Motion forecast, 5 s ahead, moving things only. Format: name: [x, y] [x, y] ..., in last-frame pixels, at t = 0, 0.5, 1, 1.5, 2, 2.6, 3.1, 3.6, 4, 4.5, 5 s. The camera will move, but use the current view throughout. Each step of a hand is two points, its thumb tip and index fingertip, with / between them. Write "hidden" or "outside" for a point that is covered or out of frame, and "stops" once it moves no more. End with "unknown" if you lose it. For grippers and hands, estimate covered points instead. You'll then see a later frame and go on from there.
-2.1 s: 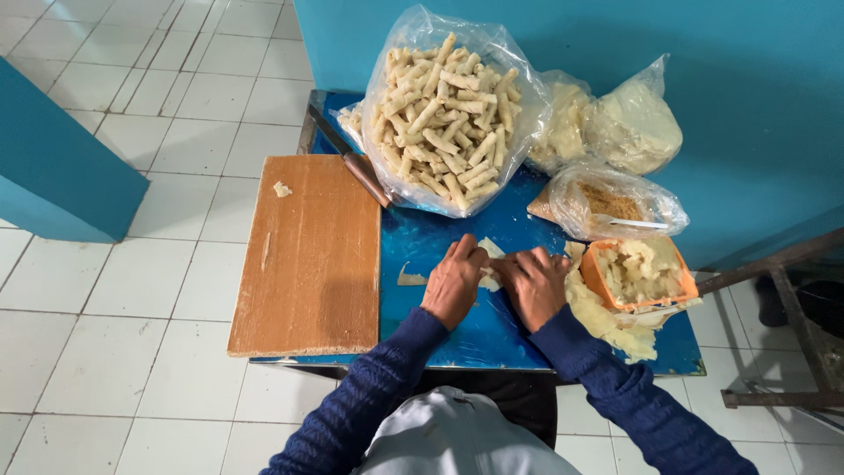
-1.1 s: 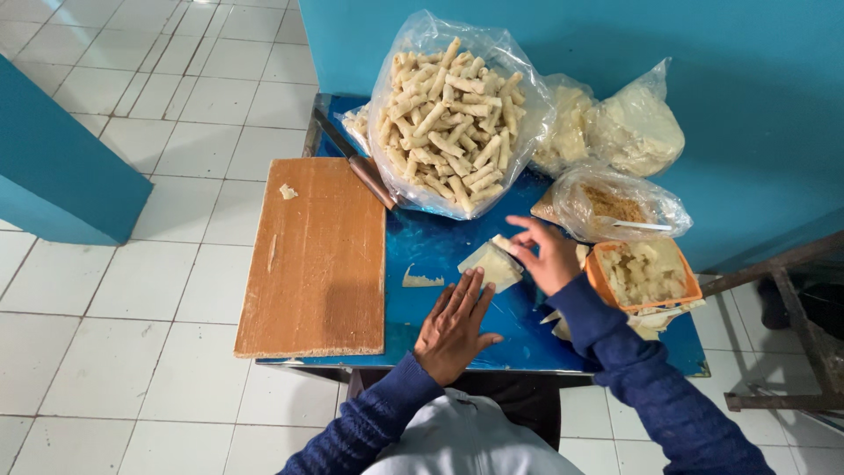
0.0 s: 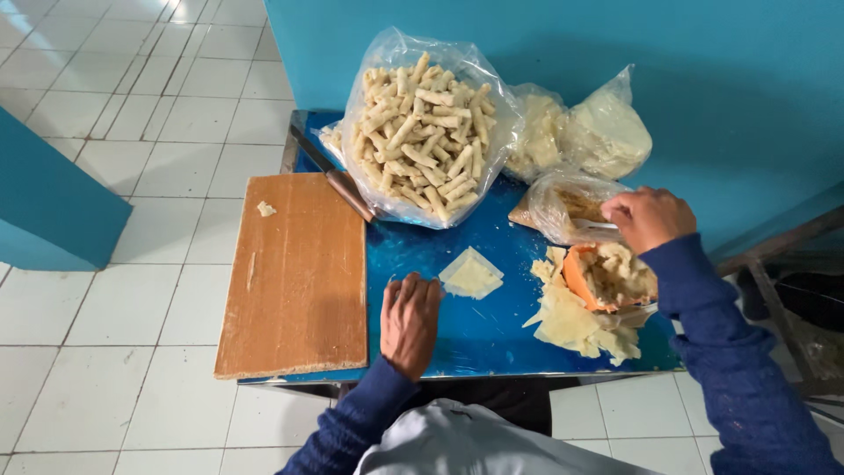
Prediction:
white plastic spoon: [600, 226] [601, 217] [601, 223] [523, 256] [495, 278] [577, 238] [613, 227] stops
left hand: [437, 301]/[436, 282] [450, 288]/[436, 275] [451, 290]/[440, 276] [449, 281]/[450, 280] [452, 290]/[449, 267] [452, 292]/[449, 278] [452, 292]/[458, 280] [459, 290]/[464, 281] [465, 276]/[461, 279] [474, 301]/[472, 276] [468, 264]/[472, 265]
right hand: [609, 207]/[606, 205] [621, 218]/[618, 217] [624, 223]/[618, 218] [554, 257]/[547, 252] [522, 279]/[520, 275] [603, 251]/[598, 247] [509, 281]/[508, 273] [500, 282]/[507, 279] [494, 280]/[494, 270] [490, 285]/[489, 281] [483, 266]/[484, 264]

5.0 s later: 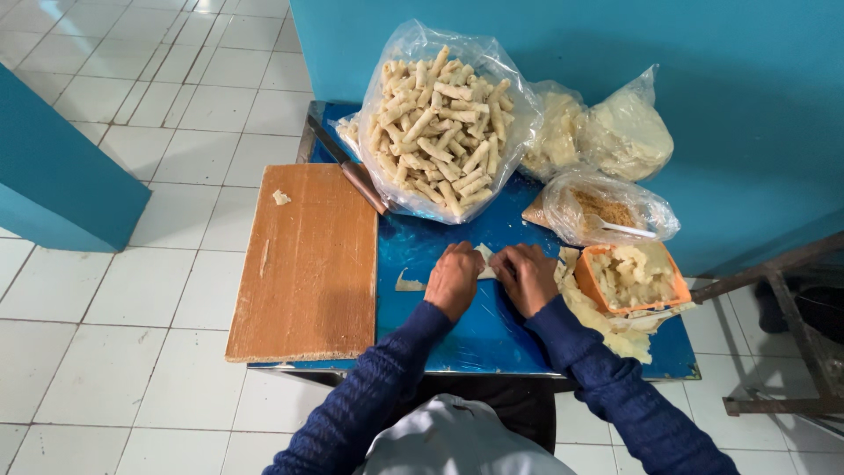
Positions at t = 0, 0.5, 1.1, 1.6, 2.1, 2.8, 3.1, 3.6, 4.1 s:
thin pastry wrapper: [485, 263] [487, 265] [491, 264] [488, 264] [487, 265] [483, 262] [481, 254] [495, 240] [493, 250]
left hand: [478, 262]/[482, 262] [481, 261]/[482, 262] [483, 259]/[483, 261] [487, 279]/[482, 268] [486, 274]/[480, 259] [462, 268]/[465, 256] [469, 270]/[458, 254] [468, 257]/[467, 253] [472, 254]/[470, 244]
right hand: [493, 264]/[494, 262] [492, 280]/[491, 273] [505, 281]/[499, 274] [490, 271]/[491, 267] [487, 274]/[495, 269] [500, 272]/[489, 263] [506, 260]/[478, 231] [485, 238]/[483, 203] [511, 198]/[504, 187]

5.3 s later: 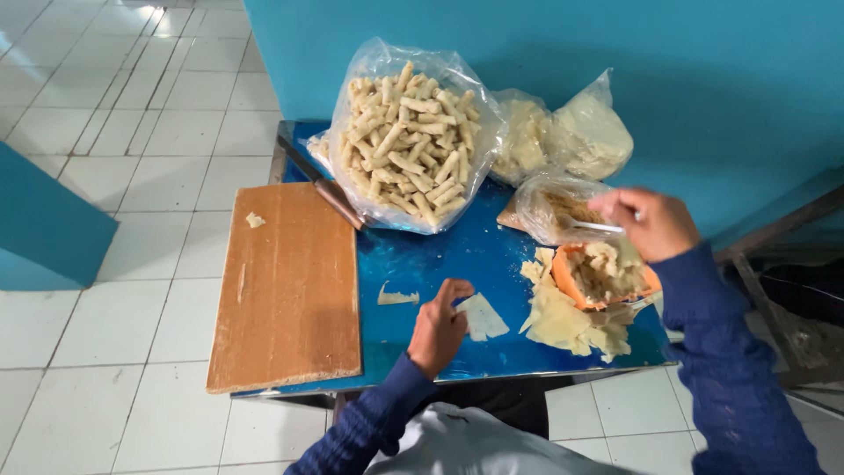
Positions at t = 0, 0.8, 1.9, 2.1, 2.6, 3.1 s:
white plastic spoon: [596, 227] [588, 228] [493, 322] [490, 327] [585, 241] [589, 222]
left hand: [458, 317]/[465, 289] [445, 324]/[445, 294] [448, 335]/[437, 297] [452, 336]/[437, 297] [462, 331]/[452, 298] [466, 357]/[463, 322]
right hand: [605, 201]/[601, 208] [605, 224]/[597, 224] [533, 324]/[524, 320] [534, 328]/[520, 323] [618, 256]/[610, 253] [502, 334]/[502, 321]

